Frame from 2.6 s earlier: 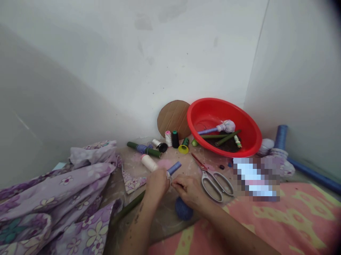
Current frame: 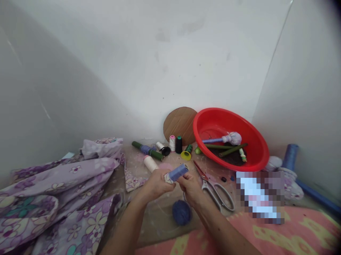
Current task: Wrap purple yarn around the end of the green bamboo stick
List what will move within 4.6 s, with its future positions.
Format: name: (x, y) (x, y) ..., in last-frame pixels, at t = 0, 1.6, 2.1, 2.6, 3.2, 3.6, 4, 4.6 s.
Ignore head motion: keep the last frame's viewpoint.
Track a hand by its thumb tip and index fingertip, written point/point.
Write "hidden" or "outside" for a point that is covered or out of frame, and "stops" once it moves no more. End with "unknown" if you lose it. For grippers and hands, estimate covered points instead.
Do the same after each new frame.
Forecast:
green bamboo stick with yarn-wrapped end: (170, 178) (167, 175) (143, 188) (146, 188) (146, 188) (149, 187) (147, 184) (176, 188)
left hand: (173, 185)/(173, 184) (164, 181)/(166, 172) (164, 179)/(166, 178) (168, 183)/(170, 184) (167, 188)/(169, 187) (176, 195)/(172, 191) (169, 192)/(168, 194) (174, 196)/(176, 196)
right hand: (176, 177)/(180, 182) (174, 185)/(171, 189) (174, 186)/(170, 189) (177, 182)/(173, 185) (176, 182)/(172, 184) (178, 185)/(178, 188) (177, 186)/(178, 190) (180, 180)/(184, 187)

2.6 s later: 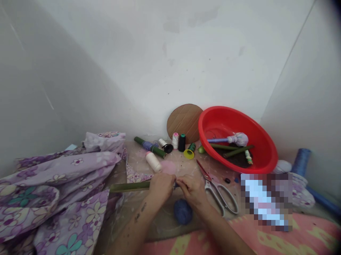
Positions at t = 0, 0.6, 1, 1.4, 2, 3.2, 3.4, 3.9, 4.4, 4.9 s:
green bamboo stick with yarn-wrapped end: (148, 185) (148, 185) (150, 184) (149, 180) (179, 187) (172, 180) (172, 179) (174, 175) (170, 177) (168, 175)
left hand: (170, 181)/(172, 182) (169, 186)/(171, 185) (178, 194)/(174, 189) (171, 190)/(170, 192) (177, 195)/(179, 195) (173, 178)/(174, 189) (173, 175)/(176, 180) (182, 179)/(176, 178) (178, 187)/(172, 185) (170, 182)/(169, 182)
right hand: (179, 181)/(175, 183) (179, 180)/(174, 182) (180, 184)/(180, 187) (179, 184)/(180, 188) (183, 179)/(187, 186) (181, 180)/(177, 187) (179, 183)/(178, 189) (179, 179)/(177, 186) (180, 186)/(175, 191) (178, 187)/(171, 182)

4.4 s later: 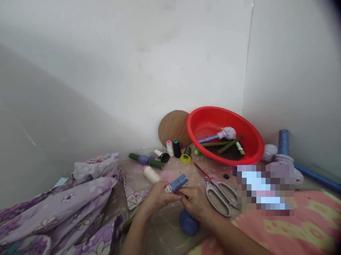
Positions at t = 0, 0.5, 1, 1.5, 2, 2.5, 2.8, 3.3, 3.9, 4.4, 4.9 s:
green bamboo stick with yarn-wrapped end: (169, 188) (167, 187) (168, 186) (169, 185) (144, 209) (144, 208) (145, 206) (178, 197) (168, 184) (169, 185) (167, 183)
left hand: (179, 197)/(174, 196) (170, 194)/(170, 194) (169, 192)/(170, 191) (169, 190)/(166, 187) (166, 194)/(168, 193) (167, 195)/(168, 196) (170, 205)/(172, 200) (178, 203)/(180, 205) (171, 191)/(176, 186) (173, 193)/(175, 190) (170, 191)/(173, 188)
right hand: (182, 195)/(178, 202) (179, 197)/(172, 193) (179, 195)/(175, 196) (178, 196)/(176, 201) (180, 192)/(179, 195) (178, 193)/(180, 195) (179, 194)/(181, 195) (184, 188)/(189, 194) (178, 190)/(176, 194) (177, 188)/(177, 195) (179, 192)/(175, 195)

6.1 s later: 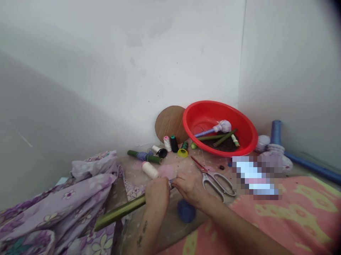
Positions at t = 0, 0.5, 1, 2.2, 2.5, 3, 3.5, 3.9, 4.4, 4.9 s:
green bamboo stick with yarn-wrapped end: (143, 201) (144, 195) (176, 190) (165, 177) (164, 177) (164, 177) (165, 179) (144, 198) (145, 192) (146, 189)
left hand: (164, 184)/(166, 186) (168, 192)/(170, 188) (176, 195)/(178, 197) (171, 183)/(173, 178) (169, 183)/(172, 179) (168, 183)/(170, 179) (166, 184)/(166, 179) (167, 189)/(169, 185) (172, 192)/(173, 187) (172, 193)/(175, 189)
right hand: (176, 184)/(175, 187) (175, 184)/(176, 186) (180, 180)/(184, 185) (175, 178)/(175, 185) (176, 182)/(174, 186) (175, 186)/(174, 191) (175, 187)/(172, 191) (176, 181)/(175, 184) (177, 178)/(176, 181) (178, 178)/(179, 181)

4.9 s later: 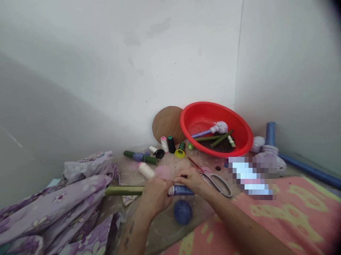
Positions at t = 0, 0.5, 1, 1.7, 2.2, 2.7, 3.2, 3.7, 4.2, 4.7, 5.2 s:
green bamboo stick with yarn-wrapped end: (142, 191) (171, 185) (165, 177) (164, 177) (161, 177) (162, 177) (138, 199) (141, 194) (140, 197) (138, 200) (136, 203)
left hand: (168, 194)/(171, 190) (173, 192)/(174, 192) (172, 182)/(171, 174) (169, 183)/(171, 177) (164, 182)/(167, 176) (164, 182)/(165, 173) (163, 185)/(162, 180) (166, 188)/(168, 185) (166, 194)/(169, 191) (167, 199)/(168, 199) (167, 198)/(167, 199)
right hand: (175, 179)/(176, 183) (177, 178)/(178, 182) (174, 175)/(178, 183) (172, 180)/(171, 184) (171, 185)/(168, 188) (171, 186)/(168, 190) (173, 181)/(171, 184) (175, 179)/(173, 183) (174, 180)/(173, 185) (173, 182)/(175, 188) (175, 182)/(176, 189)

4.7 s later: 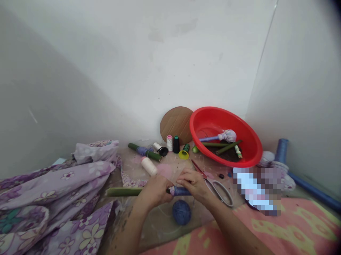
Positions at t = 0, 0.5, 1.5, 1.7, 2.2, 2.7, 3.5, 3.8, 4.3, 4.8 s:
green bamboo stick with yarn-wrapped end: (140, 192) (138, 194) (146, 191) (146, 190) (148, 187) (173, 180) (170, 174) (170, 173) (167, 172) (167, 171)
left hand: (168, 196)/(169, 196) (168, 195)/(168, 196) (176, 203)/(174, 200) (177, 203)/(176, 200) (180, 195)/(181, 183) (180, 188)/(180, 175) (175, 180)/(176, 176) (176, 179)/(176, 175) (171, 178)/(173, 169) (171, 177)/(173, 170)
right hand: (178, 180)/(178, 187) (179, 181)/(179, 188) (179, 185)/(180, 189) (180, 185)/(181, 189) (184, 183)/(183, 186) (180, 176)/(183, 182) (178, 178)/(176, 185) stops

